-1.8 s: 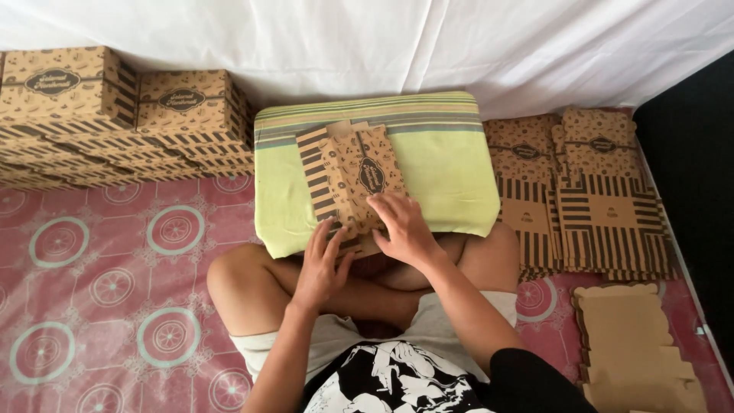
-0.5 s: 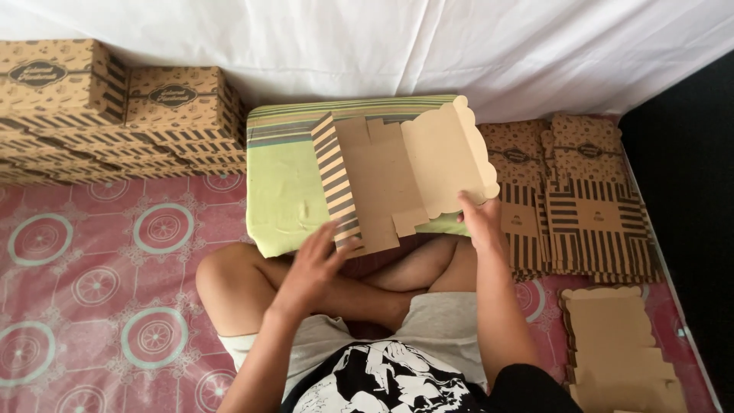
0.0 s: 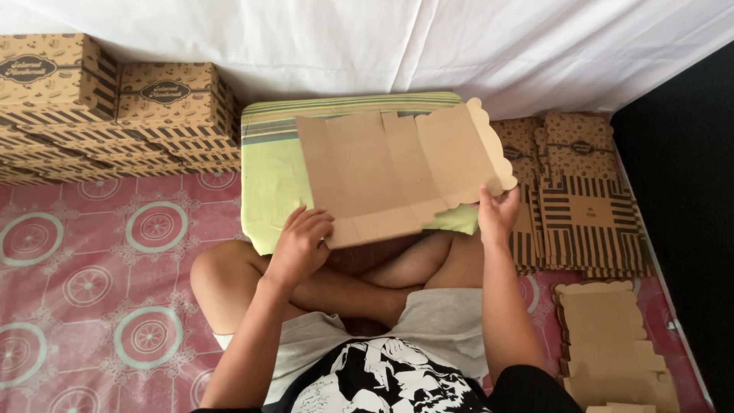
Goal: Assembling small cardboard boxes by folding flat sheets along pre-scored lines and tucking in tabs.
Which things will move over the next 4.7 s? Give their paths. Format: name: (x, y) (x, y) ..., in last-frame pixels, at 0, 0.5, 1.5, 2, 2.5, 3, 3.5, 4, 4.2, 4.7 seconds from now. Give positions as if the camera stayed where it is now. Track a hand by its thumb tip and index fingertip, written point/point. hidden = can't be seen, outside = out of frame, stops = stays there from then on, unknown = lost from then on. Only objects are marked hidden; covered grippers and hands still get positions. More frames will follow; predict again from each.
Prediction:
printed brown cardboard box sheet: (399, 174) (392, 172) (410, 149) (408, 152) (409, 151) (405, 148) (408, 150) stops
left hand: (323, 239)/(329, 235) (323, 212)/(311, 212) (331, 190)/(335, 181) (328, 183)/(330, 176) (327, 178)/(324, 164) stops
right hand: (481, 187)/(504, 181) (382, 270)/(381, 254) (347, 200)/(395, 166) (314, 231)/(352, 178) (304, 271)/(312, 210) (374, 194)/(408, 164) (343, 200)/(389, 162) (320, 215)/(363, 169) (311, 224)/(354, 174) (287, 260)/(314, 197)

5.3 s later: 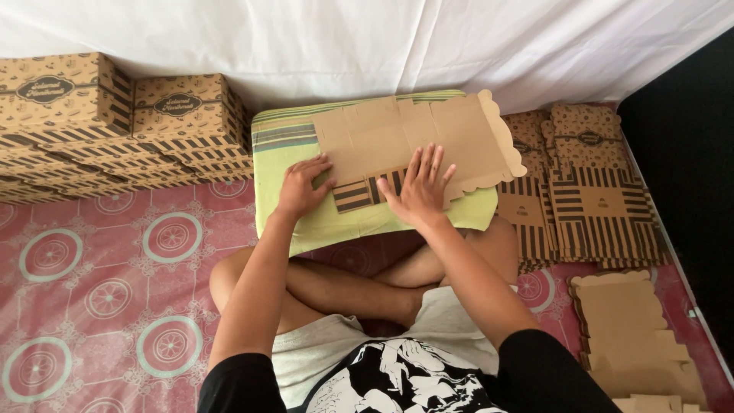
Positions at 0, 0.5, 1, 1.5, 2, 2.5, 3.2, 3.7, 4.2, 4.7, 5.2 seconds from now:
right hand: (380, 182)/(418, 152) (339, 205)/(384, 164) (309, 240)/(344, 185) (333, 277)/(326, 240) (385, 168)/(419, 147) (329, 206)/(372, 167) (294, 271)/(314, 210) (388, 176)/(415, 153) (343, 203)/(385, 166) (308, 240)/(342, 186) (322, 303)/(315, 273)

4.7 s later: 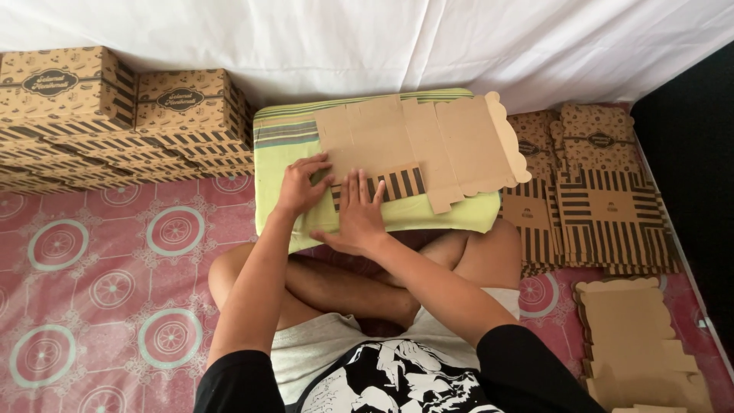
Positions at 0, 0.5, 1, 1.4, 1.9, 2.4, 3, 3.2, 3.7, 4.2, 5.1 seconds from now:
printed brown cardboard box sheet: (417, 153) (418, 154) (396, 158) (383, 164) (359, 165) (364, 163) (361, 159) stops
left hand: (335, 177)/(331, 165) (338, 185)/(329, 164) (307, 201)/(286, 171) (337, 200)/(324, 179) (336, 196)/(334, 179) (354, 186)/(341, 164) stops
right hand: (311, 234)/(346, 181) (323, 296)/(317, 266) (359, 291)/(356, 274) (426, 248)/(446, 227) (474, 202)/(480, 181) (416, 227)/(420, 209) (351, 238)/(371, 191) (342, 233)/(366, 180) (336, 237)/(361, 179) (342, 240)/(368, 180) (347, 234)/(371, 179)

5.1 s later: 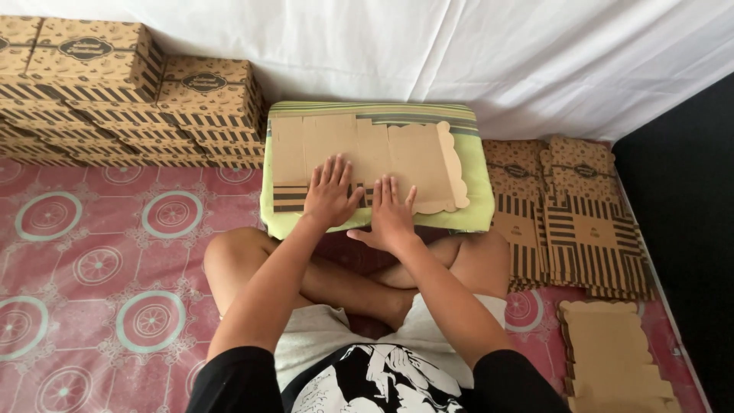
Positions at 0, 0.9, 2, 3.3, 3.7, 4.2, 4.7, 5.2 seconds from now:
right hand: (350, 234)/(378, 184) (354, 243)/(379, 187) (358, 242)/(376, 187) (363, 246)/(379, 192) (365, 234)/(383, 179) (364, 254)/(382, 203) (355, 253)/(371, 199) (394, 253)/(414, 216)

